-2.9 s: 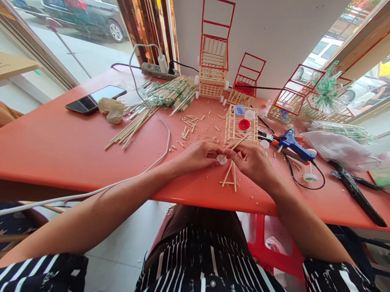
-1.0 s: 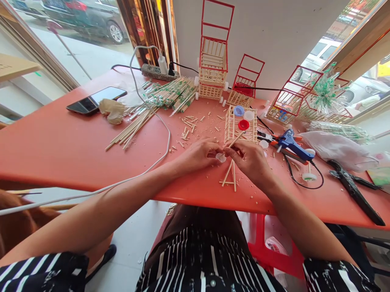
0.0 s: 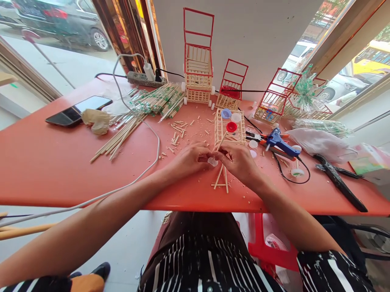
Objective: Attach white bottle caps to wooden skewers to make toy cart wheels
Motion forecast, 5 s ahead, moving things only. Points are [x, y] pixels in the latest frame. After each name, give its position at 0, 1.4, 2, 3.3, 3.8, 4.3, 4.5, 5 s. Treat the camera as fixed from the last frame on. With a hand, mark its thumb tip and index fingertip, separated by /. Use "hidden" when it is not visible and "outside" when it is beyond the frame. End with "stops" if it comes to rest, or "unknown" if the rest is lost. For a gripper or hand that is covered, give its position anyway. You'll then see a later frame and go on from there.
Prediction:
left hand: [212, 163]/[214, 162] [212, 163]/[210, 163] [214, 163]/[209, 164] [215, 164]/[207, 162] stops

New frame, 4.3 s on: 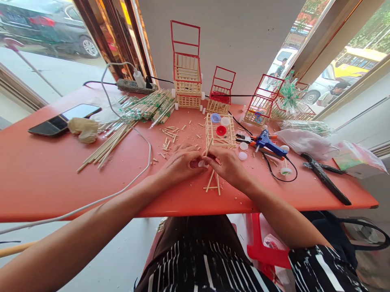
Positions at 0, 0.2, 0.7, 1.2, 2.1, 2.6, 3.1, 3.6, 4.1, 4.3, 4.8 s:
left hand: [206, 165]/[197, 167] [206, 165]/[196, 167] [206, 165]/[197, 167] [206, 166]/[197, 167] [206, 166]/[198, 167] [209, 165]/[199, 166] [208, 161]/[203, 163] [208, 159]/[201, 164] [205, 152]/[196, 165] stops

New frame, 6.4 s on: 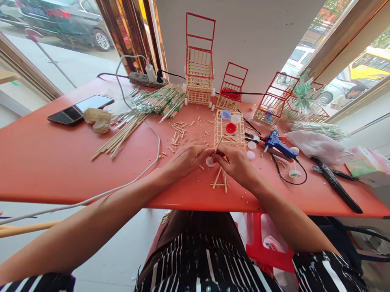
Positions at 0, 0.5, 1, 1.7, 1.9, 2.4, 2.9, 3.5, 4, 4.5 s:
wooden skewer: [218, 147] [217, 147] [218, 146] [218, 147] [218, 147] [229, 136] [236, 134] [231, 138] [231, 137] [236, 134]
white bottle cap: [210, 162] [210, 162] [210, 162] [210, 162] [210, 162] [213, 155] [223, 149] [218, 151] stops
left hand: [215, 148]/[204, 161] [215, 148]/[204, 161] [214, 149]/[206, 162] [214, 148]/[206, 160] [208, 152]/[208, 158] [211, 163]/[217, 151] [217, 154]/[214, 149] [218, 154]/[213, 153] [218, 153]/[213, 154] [216, 148]/[216, 146]
right hand: [211, 155]/[214, 161] [211, 155]/[214, 161] [211, 156]/[214, 162] [212, 156]/[214, 162] [211, 155]/[213, 160] [217, 144]/[217, 150] [229, 134]/[228, 141] [224, 136]/[225, 145] [224, 135]/[224, 145] [221, 140]/[220, 146]

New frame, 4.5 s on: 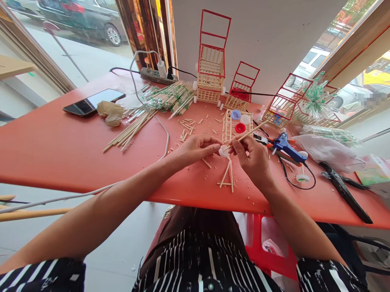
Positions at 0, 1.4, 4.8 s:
wooden skewer: [247, 135] [237, 142] [264, 125]
white bottle cap: [224, 151] [219, 156] [245, 147]
right hand: [232, 140]/[230, 146] [223, 150]/[220, 152] [254, 129]/[251, 142]

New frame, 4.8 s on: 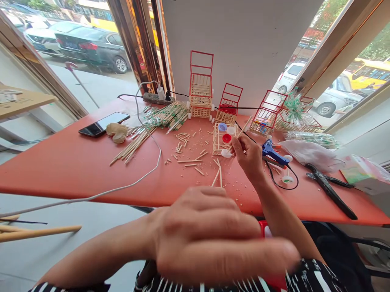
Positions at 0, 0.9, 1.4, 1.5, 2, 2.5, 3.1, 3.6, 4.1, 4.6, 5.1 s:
wooden skewer: [240, 134] [277, 125] [285, 127] [288, 128] [283, 130] [265, 128] [268, 129] [276, 129] [282, 128] [285, 127] [252, 131]
white bottle cap: [227, 153] [255, 143] [264, 142] [266, 142] [265, 143] [251, 145] [254, 143] [261, 142] [266, 140] [267, 140] [239, 150]
pale lavender-white bottle cap: hidden [247, 162] [247, 162] [247, 162] [240, 159] [231, 155] [232, 165] [249, 183] stops
white bottle cap: [247, 154] [247, 154] [247, 154] [247, 154] [247, 154] [247, 154] [247, 154] [247, 154] [238, 155] [228, 157] [216, 159]
left hand: [234, 271]/[294, 247] [215, 139]/[219, 136] [237, 154]/[241, 152] [240, 160]/[249, 160] [241, 166]/[244, 172] [232, 155]/[234, 152] [231, 169]/[236, 165] [241, 168]/[244, 174] [252, 159]/[251, 157] [246, 174]/[250, 176] [219, 164]/[223, 156]
right hand: [232, 138]/[232, 149] [271, 124]/[264, 137] [283, 122]/[273, 137] [287, 121]/[276, 136] [283, 121]/[273, 137] [262, 125]/[255, 140] [269, 122]/[261, 137] [278, 121]/[267, 136] [287, 119]/[274, 135] [290, 119]/[275, 135] [247, 130]/[244, 145]

